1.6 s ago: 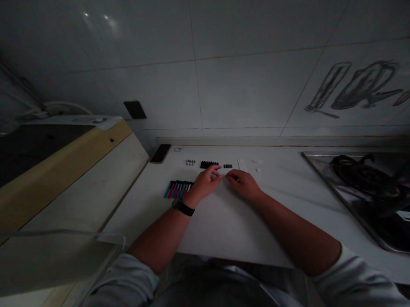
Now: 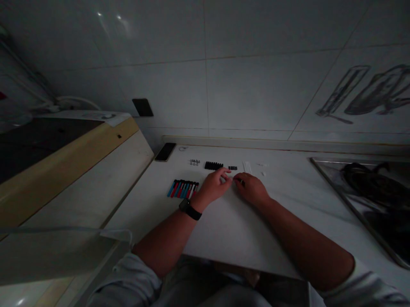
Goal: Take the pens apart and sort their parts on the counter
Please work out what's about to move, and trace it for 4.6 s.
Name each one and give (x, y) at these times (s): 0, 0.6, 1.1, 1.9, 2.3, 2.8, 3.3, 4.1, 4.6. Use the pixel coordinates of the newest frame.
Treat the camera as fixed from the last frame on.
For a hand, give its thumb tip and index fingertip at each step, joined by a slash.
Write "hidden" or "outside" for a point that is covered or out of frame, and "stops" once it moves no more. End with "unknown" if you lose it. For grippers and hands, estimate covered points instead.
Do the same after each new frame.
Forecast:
red pen barrel with black clicker: hidden (194, 192) (210, 192) (211, 194) (225, 185) (227, 175) (225, 175) (241, 174) (240, 194)
left hand: (230, 180)/(231, 172) (197, 183)/(196, 180) (210, 184)/(205, 180) (214, 193)/(208, 191) (221, 188)/(221, 186) (224, 176)/(222, 171) (226, 176)/(223, 173) (225, 174)/(225, 173) (198, 166)/(199, 159)
right hand: (237, 181)/(234, 181) (236, 182)/(232, 182) (235, 183)/(232, 183) (232, 184)/(228, 184) (229, 184)/(226, 179) (230, 181)/(229, 178) (229, 184)/(227, 175) (238, 177)/(237, 175) (243, 192)/(240, 194)

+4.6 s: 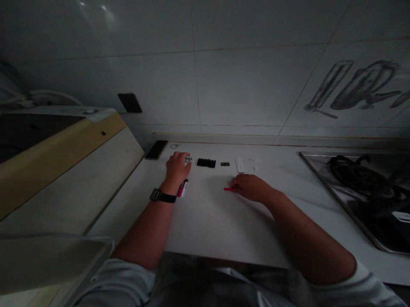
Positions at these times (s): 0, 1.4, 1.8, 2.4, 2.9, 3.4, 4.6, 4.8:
silver pen tip: hidden hidden hidden (205, 166) (205, 170) (211, 172) (215, 173) (215, 174)
black pen grip: hidden hidden hidden hidden hidden (222, 162) (220, 172) (220, 173)
left hand: (190, 163)/(191, 156) (272, 166)/(271, 164) (273, 160)/(271, 158) (206, 168)/(205, 166) (205, 171)/(205, 170) (211, 173)/(210, 171) (215, 175)/(214, 173) (215, 176)/(214, 173)
right hand: (235, 188)/(232, 190) (237, 168)/(233, 162) (231, 163)/(229, 157) (220, 166)/(215, 164) (217, 168)/(215, 168) (224, 165)/(221, 163) (226, 175)/(225, 172) (226, 175)/(225, 172)

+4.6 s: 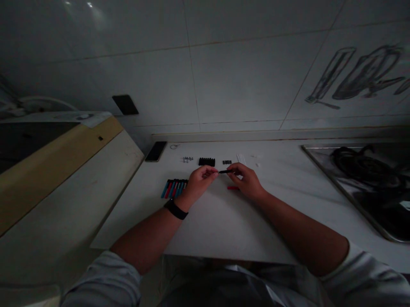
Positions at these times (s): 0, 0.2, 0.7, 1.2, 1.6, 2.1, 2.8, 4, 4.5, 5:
left hand: (218, 174)/(217, 172) (218, 175)/(217, 173) (218, 175)/(217, 173) (218, 175)/(217, 172) (218, 174)/(217, 172) (217, 174)/(217, 172) (217, 174)/(217, 172) (220, 176)/(219, 178) stops
right hand: (229, 173)/(227, 171) (229, 174)/(228, 171) (230, 175)/(226, 173) (228, 175)/(226, 174) (228, 175)/(226, 173) (228, 176)/(227, 172) (228, 175)/(227, 172) (237, 164)/(234, 157) (235, 167)/(232, 162) (238, 167)/(234, 166)

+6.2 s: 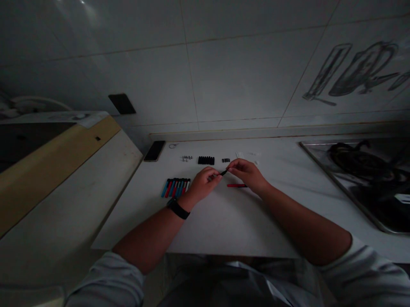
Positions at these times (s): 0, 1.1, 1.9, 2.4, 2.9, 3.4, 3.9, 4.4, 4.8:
black pen grip: (224, 172) (223, 175) (223, 175) (223, 174) (222, 174) (223, 177) (220, 172) (222, 174) (217, 167)
small dark pen connector: (227, 169) (225, 173) (226, 173) (225, 173) (225, 172) (224, 171) (224, 171) (225, 173) (219, 165)
white pen refill: hidden hidden hidden hidden (236, 171) (230, 177) (231, 168) (229, 173) (224, 161)
left hand: (221, 176)/(220, 178) (221, 178)/(221, 176) (221, 178)/(221, 177) (220, 178)/(221, 176) (220, 178)/(220, 175) (221, 181)/(221, 178) (217, 174)/(217, 172) (219, 176)/(219, 175) (214, 169)/(215, 168)
right hand: (228, 169)/(229, 169) (249, 153)/(246, 149) (250, 172)/(248, 173) (240, 176)/(238, 177) (234, 172)/(230, 173) (229, 178)/(225, 173) (238, 167)/(236, 167) (231, 174)/(231, 175) (235, 176)/(236, 176)

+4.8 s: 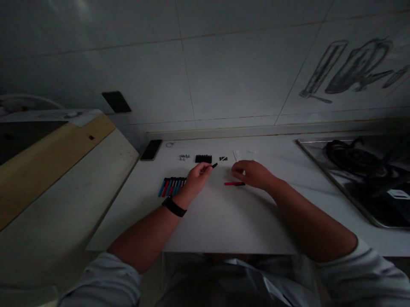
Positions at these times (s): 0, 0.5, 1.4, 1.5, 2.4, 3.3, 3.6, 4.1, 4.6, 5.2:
red pen barrel with black clicker: (234, 183) (235, 163) (238, 160) (237, 161) (231, 171) stops
black pen grip: (214, 165) (215, 166) (215, 167) (215, 167) (218, 172) stops
left hand: (212, 168)/(212, 167) (212, 168)/(212, 167) (212, 170)/(211, 168) (212, 170)/(211, 168) (214, 170)/(213, 176) (212, 168)/(213, 174) (216, 173)/(214, 167) (215, 171)/(215, 169) (214, 170)/(215, 172) (216, 172)/(216, 175)
right hand: (233, 174)/(233, 174) (233, 166)/(231, 166) (236, 162)/(233, 162) (236, 163)/(232, 162) (228, 172)/(226, 171) stops

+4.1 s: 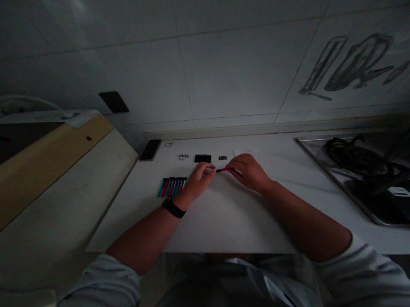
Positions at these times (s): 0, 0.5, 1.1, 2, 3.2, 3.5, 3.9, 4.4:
red pen barrel with black clicker: (230, 170) (230, 171) (229, 171) (231, 163) (252, 150) (253, 150) (271, 143) (303, 152)
silver pen tip: hidden hidden hidden (217, 173) (244, 172) (245, 171) (259, 162) hidden
black pen grip: (218, 171) (217, 172) (218, 172) (221, 171) (246, 165) (248, 164) (263, 155) (306, 166)
left hand: (214, 171)/(214, 169) (213, 170)/(215, 172) (215, 171)/(215, 175) (219, 175)/(219, 174) (218, 174)/(222, 176) (219, 174)/(222, 176) (219, 176)/(222, 177) (220, 181)/(223, 182)
right hand: (228, 170)/(225, 170) (228, 171)/(225, 171) (228, 171)/(225, 171) (230, 162)/(229, 160) (252, 142)/(257, 138) (254, 141)/(258, 137) (276, 131)/(281, 128) (296, 148)/(302, 145)

